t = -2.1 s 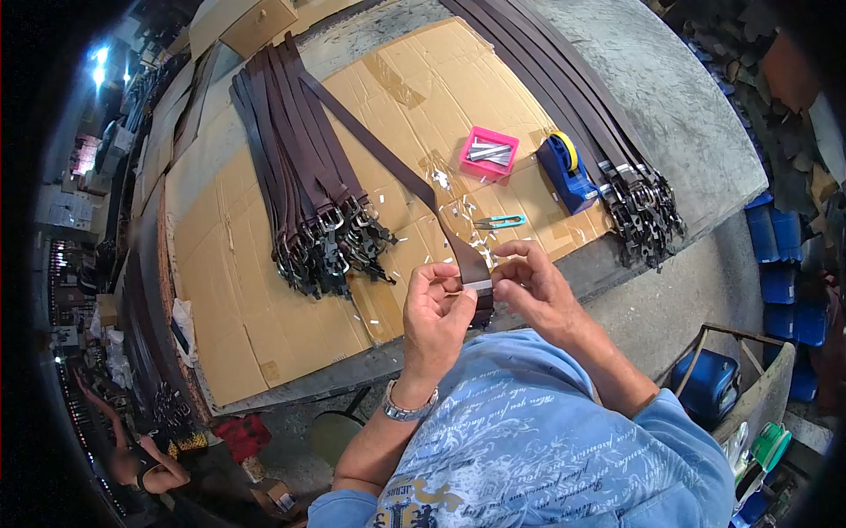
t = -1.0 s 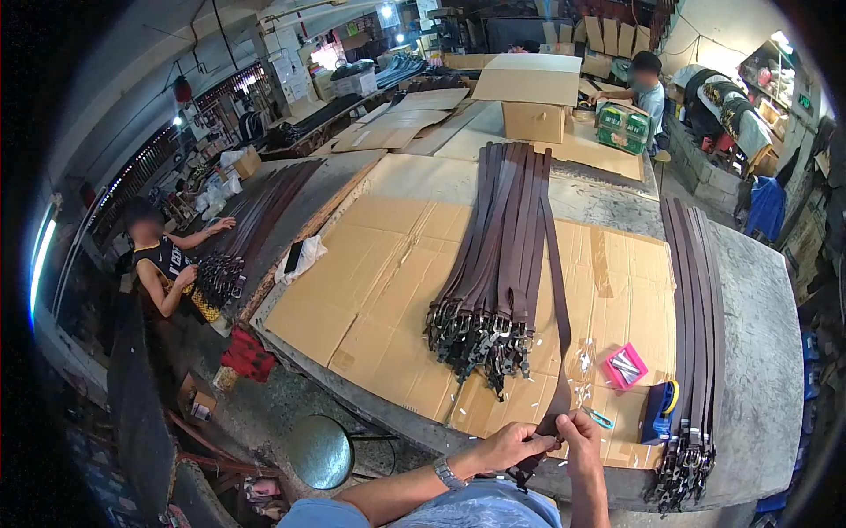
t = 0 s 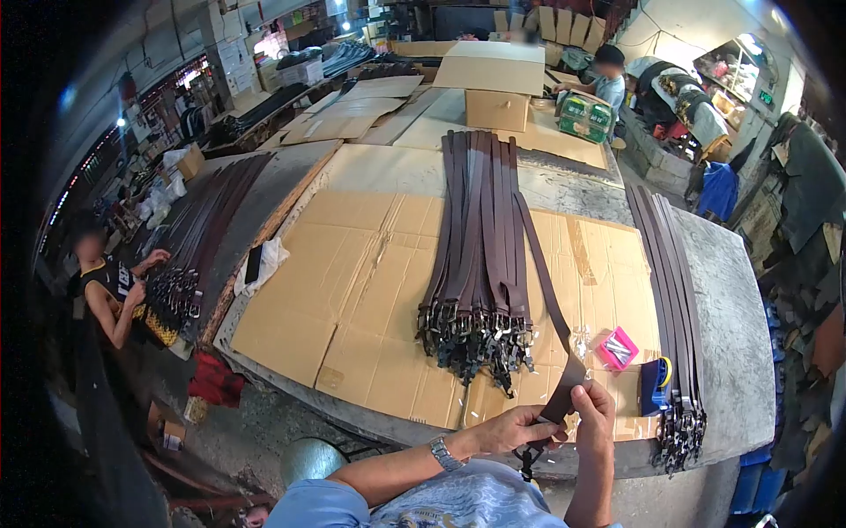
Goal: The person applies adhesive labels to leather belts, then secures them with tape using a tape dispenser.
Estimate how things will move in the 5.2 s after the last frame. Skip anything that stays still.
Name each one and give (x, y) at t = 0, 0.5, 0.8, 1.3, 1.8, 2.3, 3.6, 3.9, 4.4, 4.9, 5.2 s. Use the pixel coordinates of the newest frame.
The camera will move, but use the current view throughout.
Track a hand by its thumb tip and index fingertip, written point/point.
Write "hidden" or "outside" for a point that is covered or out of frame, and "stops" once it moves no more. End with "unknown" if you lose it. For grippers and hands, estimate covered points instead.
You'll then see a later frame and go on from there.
brown leather belt: (559, 326) (530, 330) (537, 350) (583, 372) (638, 409) (636, 378) (721, 425) (760, 396) (759, 286) (710, 334) (711, 332)
left hand: (553, 428)/(565, 426) (514, 445)/(539, 437) (526, 452)/(536, 459) (581, 461)/(582, 477) (636, 472)/(642, 485) (637, 481)/(632, 471) (496, 488)/(485, 476) (561, 502)/(556, 501) (668, 450)/(656, 453) (715, 400)/(708, 403) (709, 400)/(698, 380)
right hand: (576, 388)/(573, 401) (553, 403)/(548, 414) (566, 413)/(557, 421) (607, 436)/(598, 440) (660, 466)/(651, 463) (652, 468)/(649, 453) (804, 373)/(813, 361) (819, 345)/(826, 338) (786, 180)/(783, 178) (713, 425)/(712, 415) (706, 423)/(710, 411)

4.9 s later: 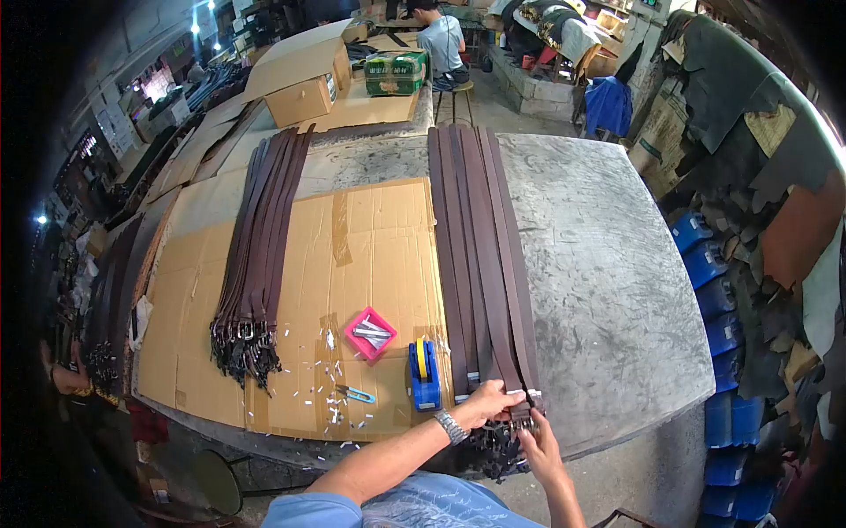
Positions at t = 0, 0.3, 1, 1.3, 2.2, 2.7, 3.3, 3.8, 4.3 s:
left hand: (524, 393)/(519, 394) (503, 397)/(486, 367) outside (144, 455)/(142, 496) (60, 312)/(65, 295) (51, 298)/(56, 283) unknown
right hand: (522, 431)/(532, 411) (514, 426)/(520, 408) (493, 435)/(495, 418) (433, 457)/(436, 439) (111, 479)/(115, 472) (96, 459)/(114, 484) unknown

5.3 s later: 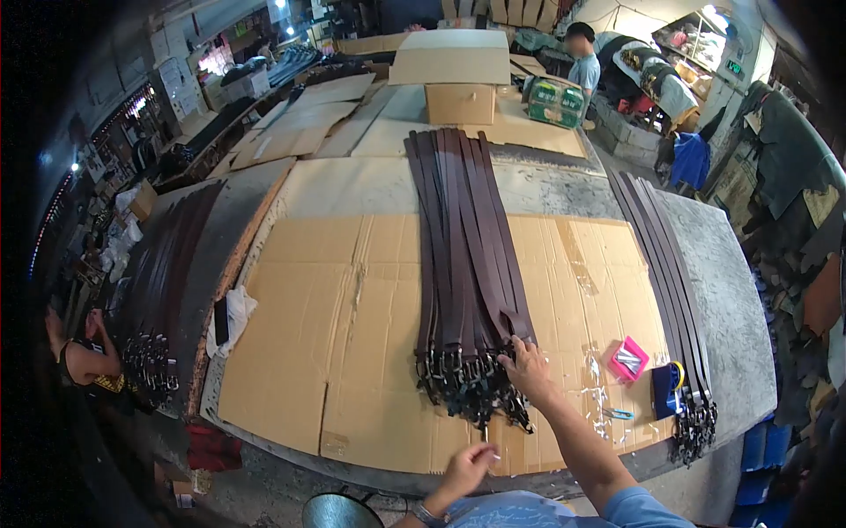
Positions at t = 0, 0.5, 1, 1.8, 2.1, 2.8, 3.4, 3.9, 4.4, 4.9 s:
brown leather belt: (484, 275) (491, 300) (528, 318) (537, 342) (532, 345) (540, 350) (571, 372) (582, 380) stops
grey and black label strip: hidden hidden hidden hidden hidden hidden (643, 406) (629, 439) (617, 446) (615, 448)
left hand: (492, 454)/(494, 449) (506, 402)/(514, 410) (535, 414)/(535, 427) (564, 443)/(561, 446) (555, 449)/(555, 451) (562, 462)/(560, 458) (614, 447)/(608, 440) (620, 448)/(613, 439) (619, 444)/(611, 436) (613, 444)/(610, 439)
right hand: (504, 359)/(517, 337) (502, 429)/(516, 401) (569, 489)/(575, 497) (644, 455)/(645, 449) (661, 414)/(661, 409) (634, 358)/(631, 355) (648, 404)/(649, 385) (650, 437)/(651, 420) (622, 458)/(621, 456) (624, 422)/(629, 409)

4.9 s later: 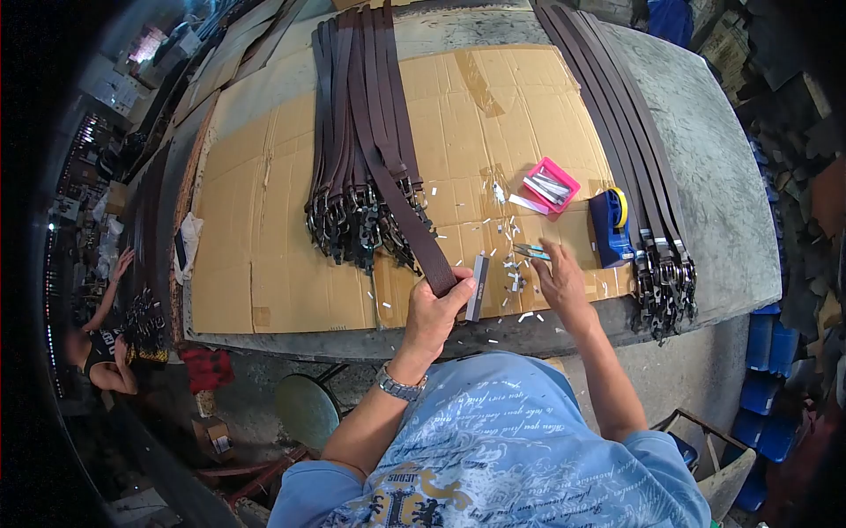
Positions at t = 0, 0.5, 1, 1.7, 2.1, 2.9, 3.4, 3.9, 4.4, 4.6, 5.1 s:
grey and black label strip: (477, 288) (471, 288) (468, 289) (471, 301) (475, 303) (462, 295) (452, 297) (452, 303) (451, 306) stops
turquoise thread snips: (534, 252) (532, 273) (511, 283) (496, 289) (530, 268) hidden hidden hidden hidden hidden (502, 283)
left hand: (470, 282)/(469, 275) (467, 280)/(471, 273) (467, 279)/(472, 271) (469, 291)/(475, 284) (475, 291)/(478, 284) (476, 308)/(471, 280) (456, 301)/(457, 290) (455, 305)/(459, 295) (455, 309)/(459, 298) stops
right hand: (532, 262)/(537, 244) (534, 284)/(535, 275) (519, 283)/(503, 285) (505, 289)/(487, 306) (526, 270)/(535, 250) (482, 282)/(486, 273) (474, 287)/(476, 285) (478, 288)/(475, 288) (476, 292)/(473, 291) stops

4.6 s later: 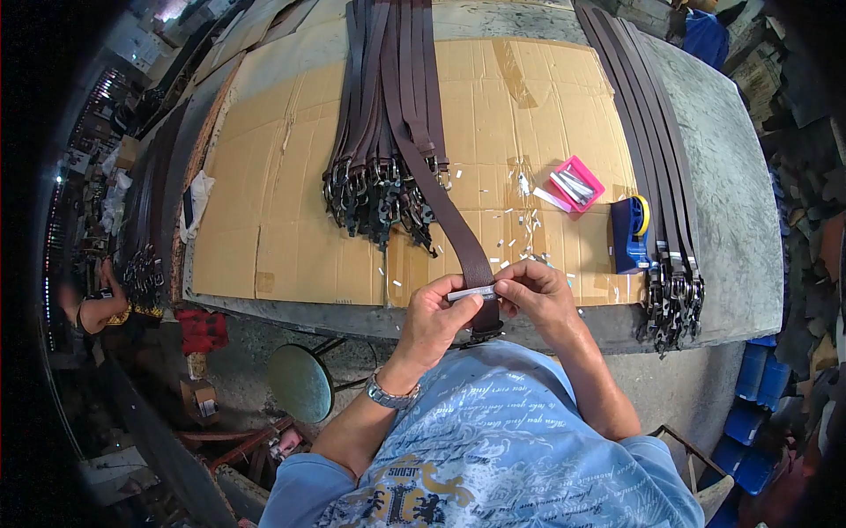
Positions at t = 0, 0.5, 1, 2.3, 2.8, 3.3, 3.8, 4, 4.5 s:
grey and black label strip: (472, 293) (471, 295) (475, 298) (480, 293) (483, 296) (492, 284) (494, 289) (492, 290) (486, 290)
left hand: (476, 297)/(481, 284) (476, 300)/(481, 287) (488, 305)/(491, 293) (486, 295)/(491, 284) (489, 298)/(496, 287) (465, 296)/(456, 280) (483, 296)/(479, 291) (480, 294)/(477, 291) (477, 292)/(476, 299)
right hand: (498, 283)/(496, 280) (497, 286)/(495, 281) (499, 290)/(512, 258) (499, 293)/(501, 296) (498, 292)/(503, 300) (511, 278)/(515, 285) (507, 288)/(513, 293) (506, 289)/(512, 293) (500, 288)/(501, 294)

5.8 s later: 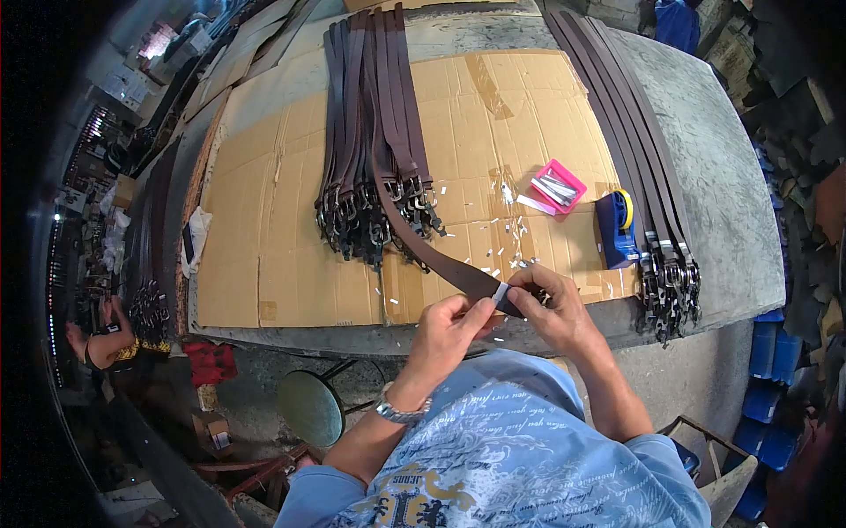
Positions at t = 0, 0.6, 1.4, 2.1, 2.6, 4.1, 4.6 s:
brown leather belt: (398, 224) (406, 193) (402, 206) (395, 211) (394, 214) (400, 216) (401, 215)
grey and black label strip: (500, 294) (493, 297) (492, 322) (491, 287) (490, 302) stops
left hand: (485, 305)/(491, 304) (494, 290)/(488, 291) (497, 308)/(492, 307) (494, 300)/(481, 272) (484, 305)/(483, 294) (483, 308)/(481, 309) (482, 305)/(480, 310)
right hand: (513, 294)/(513, 289) (536, 288)/(538, 275) (515, 311)/(518, 290) (501, 289)/(496, 293) (494, 298)/(494, 297) (498, 298)/(501, 307) (502, 298)/(505, 311)

